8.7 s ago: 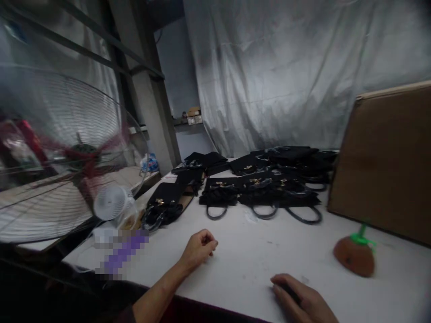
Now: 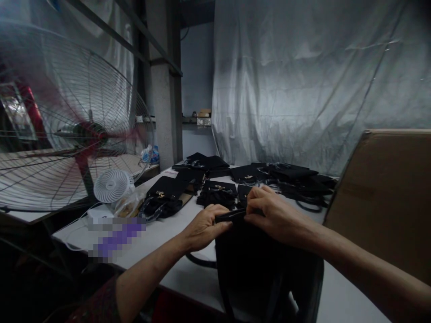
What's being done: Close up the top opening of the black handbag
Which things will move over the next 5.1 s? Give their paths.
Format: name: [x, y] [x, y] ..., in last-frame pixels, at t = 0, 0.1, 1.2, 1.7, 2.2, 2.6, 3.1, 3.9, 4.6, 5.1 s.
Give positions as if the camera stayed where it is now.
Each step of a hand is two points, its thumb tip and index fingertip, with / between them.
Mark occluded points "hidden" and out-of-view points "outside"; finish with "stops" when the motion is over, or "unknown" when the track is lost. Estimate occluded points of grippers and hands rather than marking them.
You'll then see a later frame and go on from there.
black handbag with gold hardware: [266, 267] [267, 269] [271, 268] [268, 270] [268, 276] [252, 272] [249, 242] [245, 240] stops
left hand: [233, 225]/[237, 226] [234, 226]/[238, 226] [236, 217]/[236, 226] [237, 219]/[235, 229] [237, 223]/[235, 231] [251, 216]/[249, 218] [206, 200]/[206, 200] [205, 201]/[215, 196] [208, 201]/[218, 195] [215, 190]/[215, 191]
right hand: [246, 216]/[252, 222] [247, 215]/[254, 222] [273, 219]/[281, 226] [278, 215]/[282, 221] [277, 218]/[279, 221] [257, 209]/[259, 213] [243, 187]/[243, 189] [223, 188]/[223, 192] [221, 187]/[223, 191] [223, 183]/[224, 185]

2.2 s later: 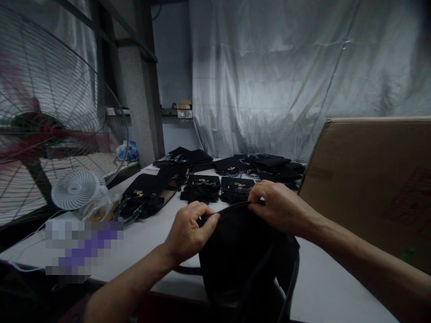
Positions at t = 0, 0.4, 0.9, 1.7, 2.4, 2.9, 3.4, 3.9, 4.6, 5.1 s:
black handbag with gold hardware: [246, 262] [232, 261] [230, 231] [227, 230] [226, 232] [226, 228] [209, 214] [210, 218] [209, 213] [210, 211]
left hand: [217, 215]/[215, 223] [230, 207]/[229, 208] [187, 195]/[186, 196] [186, 196]/[196, 190] [188, 196]/[199, 189] [196, 184]/[197, 186] [174, 185]/[178, 178] [203, 193]/[208, 186] [202, 179]/[200, 182] [203, 178]/[200, 181]
right hand: [255, 205]/[256, 208] [236, 199]/[237, 203] [222, 179]/[223, 181] [205, 182]/[204, 185] [202, 180]/[205, 184] [204, 176]/[205, 178] [238, 199]/[240, 182] [239, 202]/[239, 199] [234, 194]/[235, 192] [231, 189]/[233, 191]

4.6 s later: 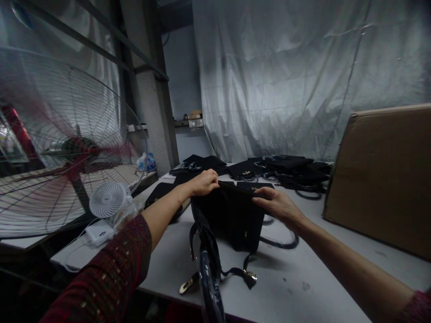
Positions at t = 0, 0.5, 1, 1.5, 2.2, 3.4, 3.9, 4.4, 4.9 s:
black handbag with gold hardware: [228, 220] [228, 217] [229, 218] [230, 218] [232, 220] [229, 223] [241, 234] stops
left hand: [218, 186]/[216, 188] [219, 185]/[216, 187] [221, 184]/[217, 185] [222, 184]/[218, 184] [220, 187]/[218, 186] [208, 186]/[208, 189] [222, 189]/[222, 188] [212, 197]/[215, 187] [217, 190]/[216, 189]
right hand: [252, 199]/[253, 198] [249, 194]/[250, 196] [245, 191]/[244, 191] [242, 189]/[243, 191] [231, 187]/[230, 187] [225, 187]/[224, 187] [231, 189]/[230, 189] stops

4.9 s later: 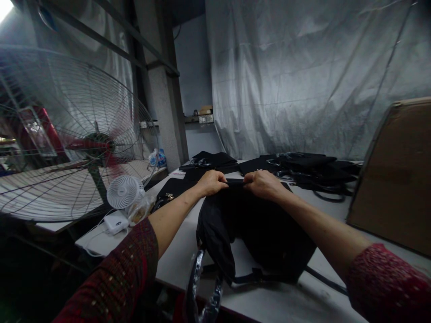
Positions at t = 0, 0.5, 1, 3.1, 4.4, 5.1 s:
black handbag with gold hardware: [255, 231] [256, 234] [256, 234] [268, 220] [252, 229] [250, 229]
left hand: [228, 187]/[227, 186] [231, 184]/[230, 186] [225, 188]/[221, 189] [218, 218]/[228, 200] [232, 208]/[236, 200] [229, 201]/[232, 205]
right hand: [246, 186]/[243, 185] [237, 184]/[237, 187] [236, 185]/[237, 187] unknown

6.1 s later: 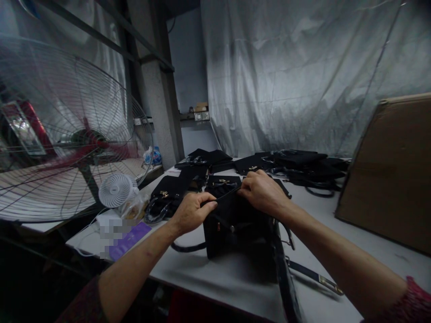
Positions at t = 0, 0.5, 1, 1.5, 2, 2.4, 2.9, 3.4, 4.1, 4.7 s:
black handbag with gold hardware: [240, 224] [240, 226] [239, 226] [240, 226] [240, 225] [238, 228] [238, 224] [238, 225] [236, 225] [232, 226]
left hand: [216, 203]/[218, 207] [216, 206]/[219, 209] [212, 204]/[215, 207] [213, 207]/[217, 209] [226, 198]/[222, 199] [239, 199]/[242, 194] [239, 198]/[248, 193] [240, 199]/[252, 195] [246, 194]/[247, 188] [251, 193]/[252, 192]
right hand: [239, 190]/[244, 195] [240, 190]/[246, 192] [240, 189]/[245, 191] [241, 189]/[237, 188] [243, 191]/[247, 196] [245, 191]/[244, 193] [260, 187]/[258, 189] [260, 187]/[257, 186] [263, 184]/[260, 182] [259, 182]/[255, 182]

